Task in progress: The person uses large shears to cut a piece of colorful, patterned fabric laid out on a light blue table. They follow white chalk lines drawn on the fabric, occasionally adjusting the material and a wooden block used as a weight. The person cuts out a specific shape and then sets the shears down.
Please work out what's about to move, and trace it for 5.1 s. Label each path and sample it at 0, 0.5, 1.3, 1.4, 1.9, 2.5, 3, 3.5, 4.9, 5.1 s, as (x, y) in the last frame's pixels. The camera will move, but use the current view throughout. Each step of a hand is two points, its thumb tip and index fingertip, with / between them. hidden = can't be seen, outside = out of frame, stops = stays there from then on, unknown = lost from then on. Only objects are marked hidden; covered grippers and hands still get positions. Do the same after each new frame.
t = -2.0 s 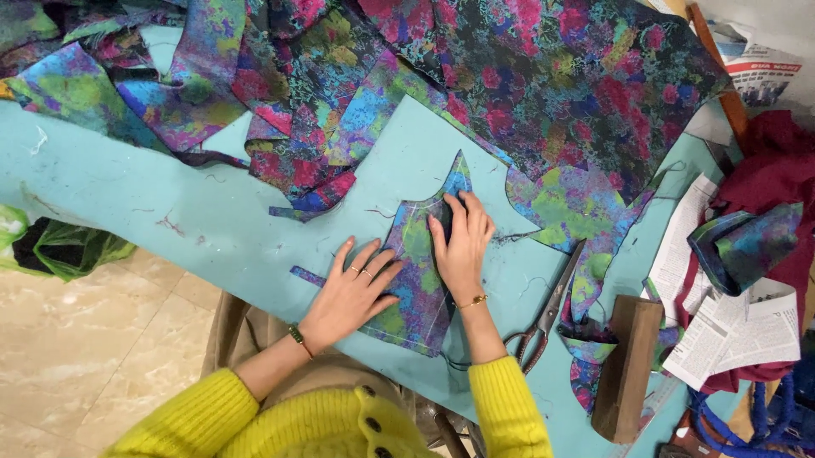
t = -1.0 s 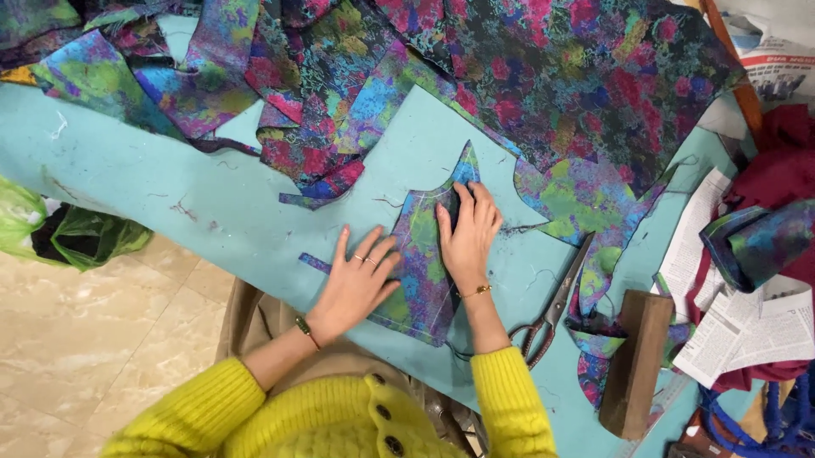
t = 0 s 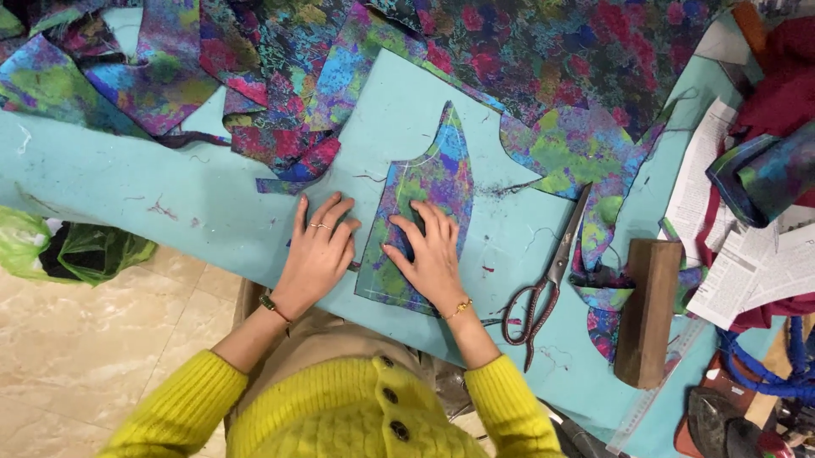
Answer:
large metal shears: (556, 268) (556, 268) (556, 268) (556, 268) (554, 271) (538, 370) (419, 367) (392, 373) (406, 395) (388, 391)
left hand: (350, 235)/(357, 226) (388, 243)/(383, 222) (443, 221)/(440, 186) (443, 221)/(440, 185) (442, 220)/(442, 187) (438, 217)/(437, 187) (427, 216)/(437, 190) (429, 220)/(439, 190) (418, 228)/(444, 191) (420, 226)/(441, 188)
right hand: (384, 246)/(391, 220) (456, 256)/(473, 237) (513, 316)/(536, 310) (514, 319)/(537, 311) (521, 333)/(553, 317) (493, 409)/(505, 378) (404, 411)/(407, 372) (379, 416)/(387, 376) outside (381, 439)/(377, 393)

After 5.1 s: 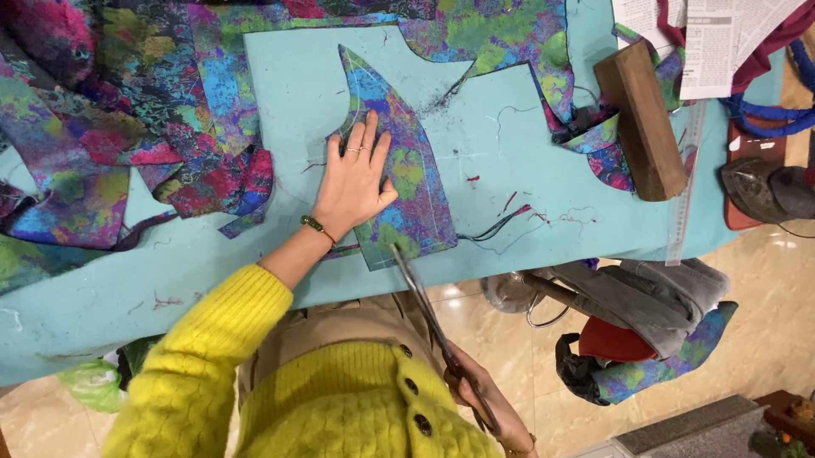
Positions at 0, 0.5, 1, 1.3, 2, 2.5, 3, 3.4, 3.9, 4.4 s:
large metal shears: (438, 333) (425, 338) (441, 346) (489, 349) (465, 309) (465, 304) (464, 306) (461, 307) (456, 304) (454, 303)
left hand: (387, 178)/(385, 131) (397, 175)/(384, 133) (418, 180)/(384, 133) (420, 179)/(386, 133) (420, 182)/(386, 134) (420, 182)/(386, 135) (421, 182)/(385, 135) (419, 182)/(391, 134) (420, 182)/(401, 135) (421, 183)/(406, 133)
right hand: (457, 373)/(436, 338) (445, 380)/(431, 342) (475, 378)/(447, 351) (523, 385)/(475, 374) (478, 354)/(468, 316) (472, 350)/(462, 305) (464, 337)/(446, 322) (462, 337)/(443, 324) stops

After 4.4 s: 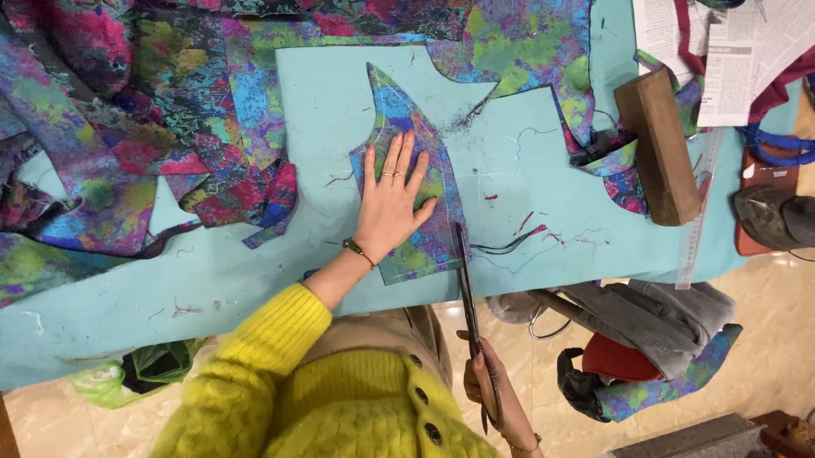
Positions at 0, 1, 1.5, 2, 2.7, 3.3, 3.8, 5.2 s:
large metal shears: (470, 321) (471, 318) (468, 303) (466, 301) (464, 279) (464, 266) (465, 256) (468, 231)
left hand: (440, 199)/(428, 149) (439, 199)/(437, 175) (445, 210)/(437, 171) (446, 210)/(434, 170) (439, 201)/(435, 168) (437, 200)/(432, 166) stops
right hand: (473, 353)/(453, 335) (476, 353)/(453, 332) (470, 331)/(449, 321) (465, 325)/(463, 348) (461, 303)/(457, 326) (460, 286)/(458, 309) (461, 277)/(464, 306) (466, 249)/(470, 278)

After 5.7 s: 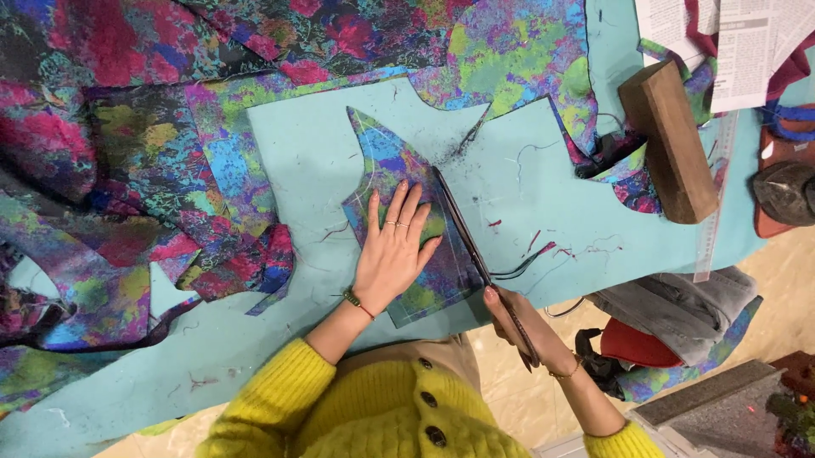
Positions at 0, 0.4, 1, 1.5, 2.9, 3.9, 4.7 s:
large metal shears: (480, 267) (484, 263) (533, 229) (527, 208) stops
chalk-marked colorful fabric piece: (409, 226) (409, 226) (409, 226) (409, 226) (446, 237) (332, 204) (328, 206)
left hand: (442, 237)/(428, 205) (443, 237)/(428, 205) (442, 238)/(423, 206) (428, 243)/(407, 218) (401, 261)/(394, 242) (426, 244)/(423, 229) (426, 241)/(423, 212)
right hand: (484, 288)/(488, 316) (489, 284)/(498, 314) (519, 263)/(544, 257) (518, 231)/(525, 198) (508, 211)/(512, 187) (443, 243)/(443, 232) (558, 194)/(561, 184)

